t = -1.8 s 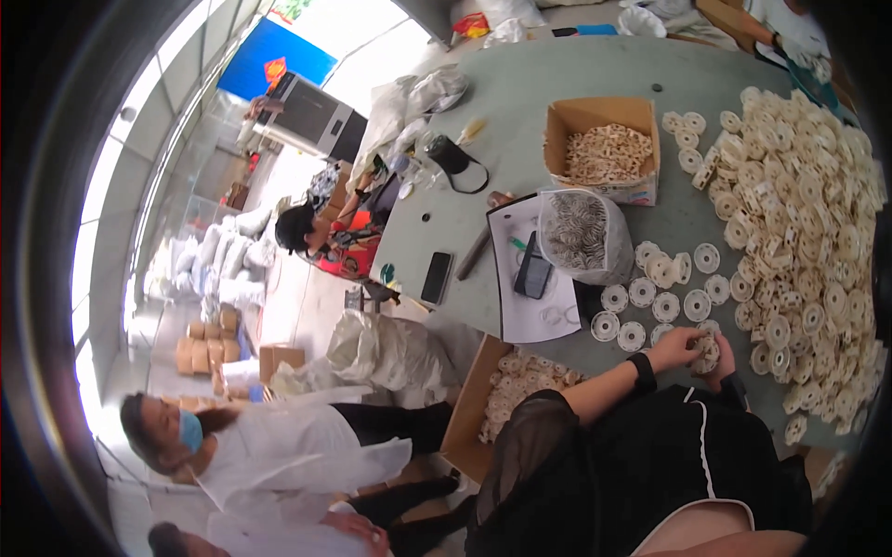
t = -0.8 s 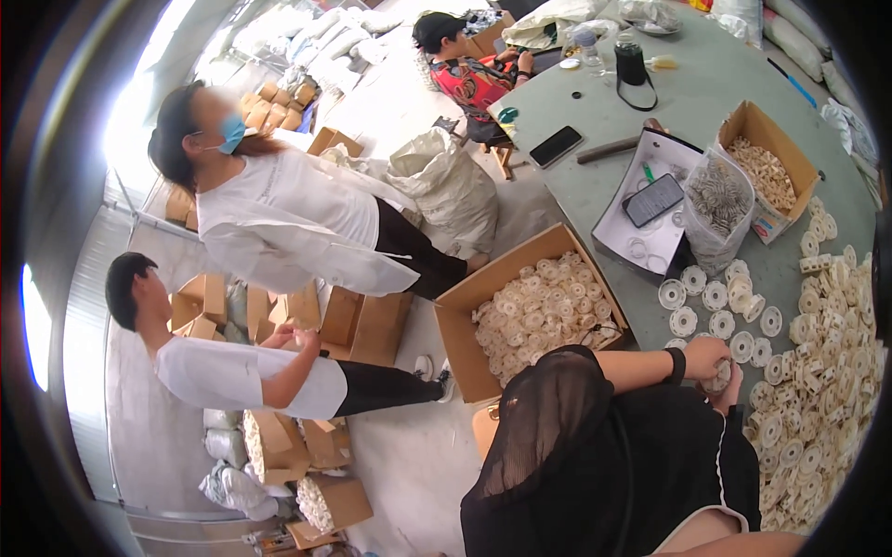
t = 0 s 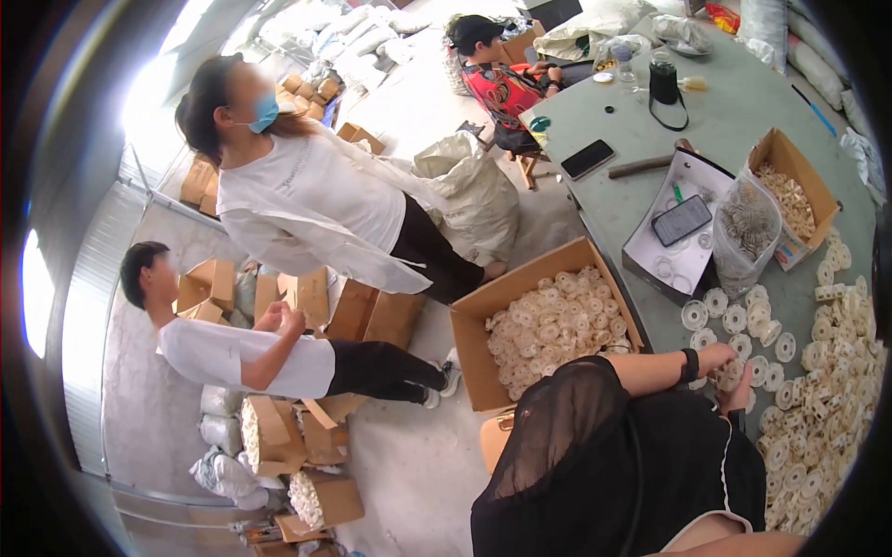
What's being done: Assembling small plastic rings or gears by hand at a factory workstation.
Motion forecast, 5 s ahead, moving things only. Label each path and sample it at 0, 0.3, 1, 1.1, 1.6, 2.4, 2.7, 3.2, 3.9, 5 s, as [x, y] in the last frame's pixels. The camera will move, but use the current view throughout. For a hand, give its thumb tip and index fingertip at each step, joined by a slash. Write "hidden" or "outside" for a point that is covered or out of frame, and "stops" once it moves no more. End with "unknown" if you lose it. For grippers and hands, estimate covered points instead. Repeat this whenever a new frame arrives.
cream plastic wheel: [729, 373] [719, 374] [739, 379] [745, 380] [756, 385] [734, 375] [724, 397] [754, 370] stops
left hand: [731, 355]/[734, 358] [722, 362]/[727, 365] [735, 367]/[732, 378] [736, 373]/[735, 381] [734, 349]/[736, 358] [734, 353]/[741, 352] [717, 370]/[722, 365] [684, 375]/[692, 367] [690, 405]/[700, 397] [793, 242]/[792, 248]
right hand: [746, 361]/[727, 361] [733, 360]/[735, 353] [757, 374]/[747, 362] [762, 375]/[752, 361] [772, 381]/[762, 365] [739, 380]/[735, 371] [745, 386]/[730, 378] [720, 397]/[715, 396] [694, 408]/[699, 400] [716, 450]/[714, 446]

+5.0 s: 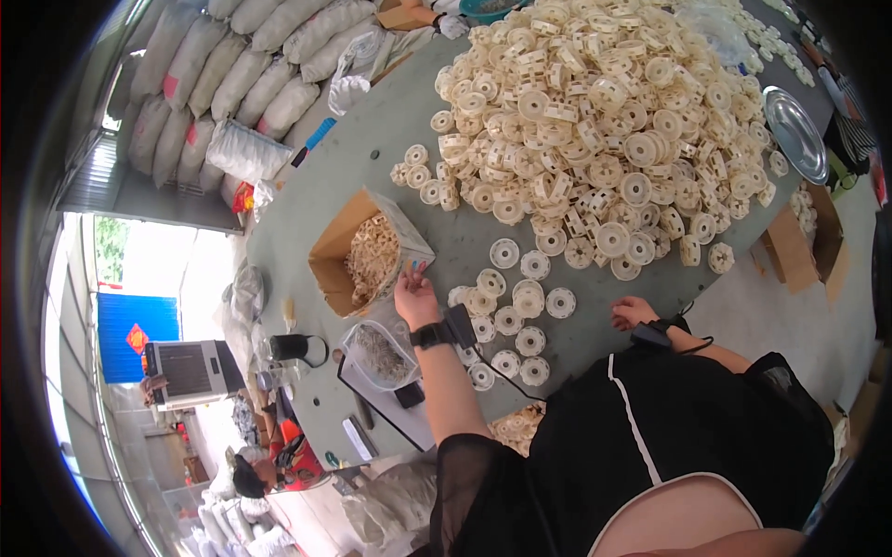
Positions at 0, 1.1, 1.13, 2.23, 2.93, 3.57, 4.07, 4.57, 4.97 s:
cream plastic wheel: hidden [549, 196] [547, 201] [571, 320] [561, 338] [567, 330] [550, 339] [570, 343] [573, 326]
left hand: [395, 274]/[402, 272] [558, 215]/[539, 193] [554, 216]/[533, 197] [564, 327]/[558, 309] [556, 344]/[548, 322] [556, 335]/[551, 324] [546, 339]/[548, 335] [559, 322]/[550, 315] [458, 307]/[460, 309]
right hand: [614, 309]/[611, 307] [624, 287]/[619, 291] [623, 285]/[618, 290] [568, 296]/[554, 312] [553, 307]/[548, 334] [563, 299]/[551, 320] [543, 339]/[542, 321] [560, 321]/[543, 331] [569, 294]/[551, 318]

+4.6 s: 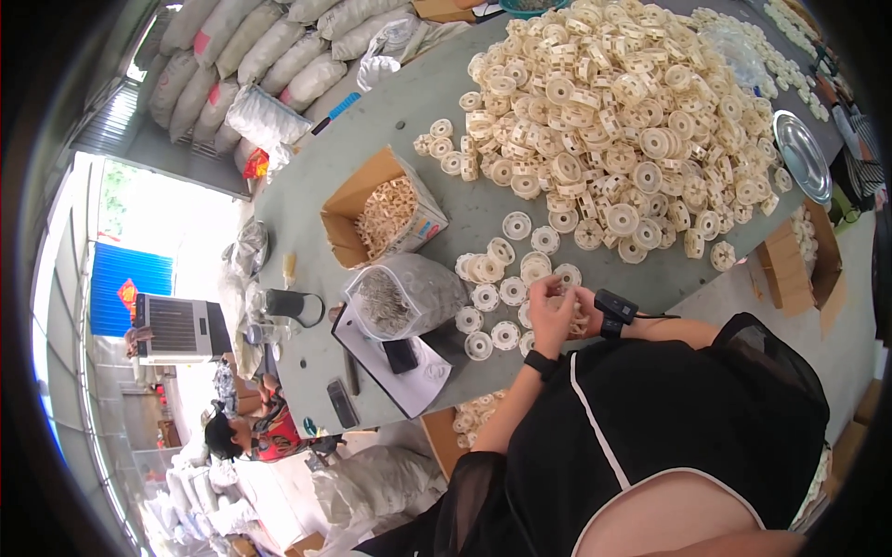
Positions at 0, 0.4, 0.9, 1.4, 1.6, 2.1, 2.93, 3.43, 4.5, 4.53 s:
cream plastic wheel: [574, 313] [578, 299] [574, 291] [568, 280] stops
cream plastic wheel: hidden hidden hidden hidden hidden hidden [604, 270] [584, 285] [562, 308] [562, 308]
left hand: [566, 290]/[557, 282] [467, 268]/[469, 270] [453, 297]/[434, 288] [553, 302]/[548, 297] [504, 281]/[511, 283] [495, 207]/[503, 206] [602, 271]/[593, 254] [583, 291]/[571, 283] [554, 310]/[545, 300] [554, 309]/[544, 299]
right hand: [566, 291]/[547, 302] [575, 269]/[556, 290] [577, 267]/[555, 285] [583, 262]/[560, 273] [570, 261]/[568, 282] [612, 265]/[599, 277] [610, 250]/[591, 262] [588, 264]/[576, 281] [563, 282]/[551, 299] [563, 281]/[551, 297]

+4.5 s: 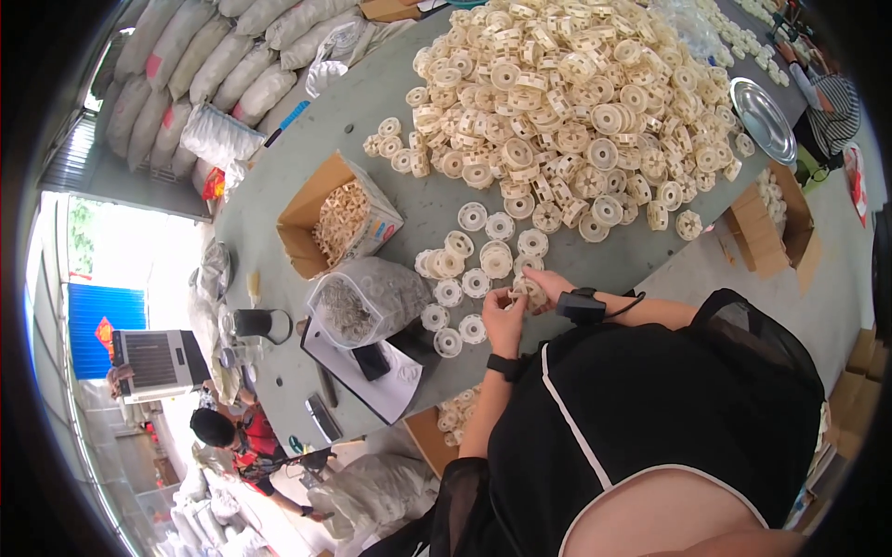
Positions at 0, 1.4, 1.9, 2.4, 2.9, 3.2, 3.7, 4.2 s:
cream plastic wheel: [528, 294] [509, 294] [534, 270] [536, 277] [538, 293] [537, 267] [550, 276] [548, 277]
left hand: [521, 296]/[509, 286] [499, 292]/[513, 281] [370, 303]/[363, 297] [523, 290]/[513, 262] [531, 304]/[517, 293] [531, 315]/[516, 305] [498, 289]/[498, 289] [326, 225]/[332, 220]
right hand: [527, 266]/[517, 284] [507, 307]/[496, 280] [534, 252]/[524, 254] [536, 245]/[521, 263] [524, 276]/[523, 279] [532, 256]/[534, 267] [554, 266]/[559, 275] [567, 268]/[566, 275]

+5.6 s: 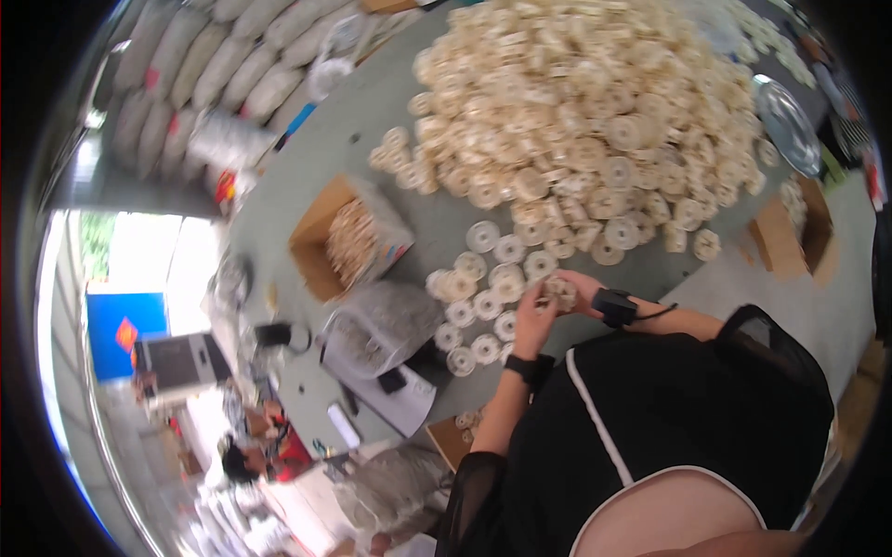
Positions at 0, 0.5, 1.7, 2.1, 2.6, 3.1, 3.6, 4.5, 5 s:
cream plastic wheel: [559, 292] [533, 327] [530, 344] [511, 352] [511, 358] [520, 331] [526, 311] [532, 296] [541, 288]
left hand: [555, 298]/[549, 281] [543, 314]/[532, 301] [537, 323]/[530, 307] [522, 326]/[526, 314] [513, 319]/[529, 310] [522, 328]/[523, 317] [513, 317]/[511, 305] [500, 315]/[500, 308] [351, 249]/[358, 251]
right hand: [561, 273]/[548, 279] [549, 279]/[539, 292] [537, 303]/[535, 305] [526, 328]/[516, 304] [525, 317]/[519, 293] [533, 283]/[520, 298] [531, 276]/[523, 284] [541, 272]/[536, 293] [553, 280]/[548, 296]

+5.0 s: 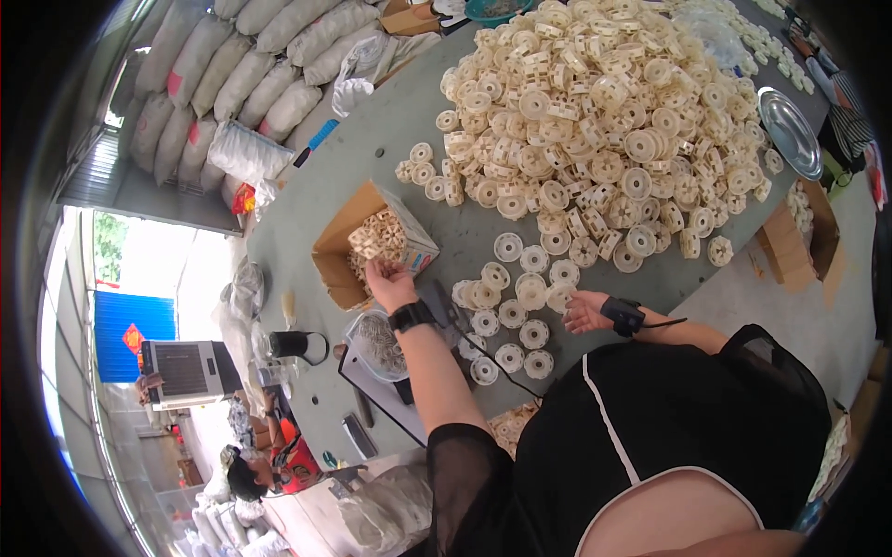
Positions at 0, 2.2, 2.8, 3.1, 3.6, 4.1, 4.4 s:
left hand: [374, 259]/[382, 261] [558, 323]/[550, 307] [559, 323]/[549, 311] [550, 320]/[539, 306] [552, 326]/[541, 316] [543, 325]/[549, 315] [551, 326]/[554, 320]
right hand: [572, 291]/[566, 308] [559, 304]/[546, 312] [564, 288]/[551, 309] [558, 297]/[550, 310] [557, 290]/[549, 295] [550, 305]/[548, 304] [549, 307]/[548, 304]

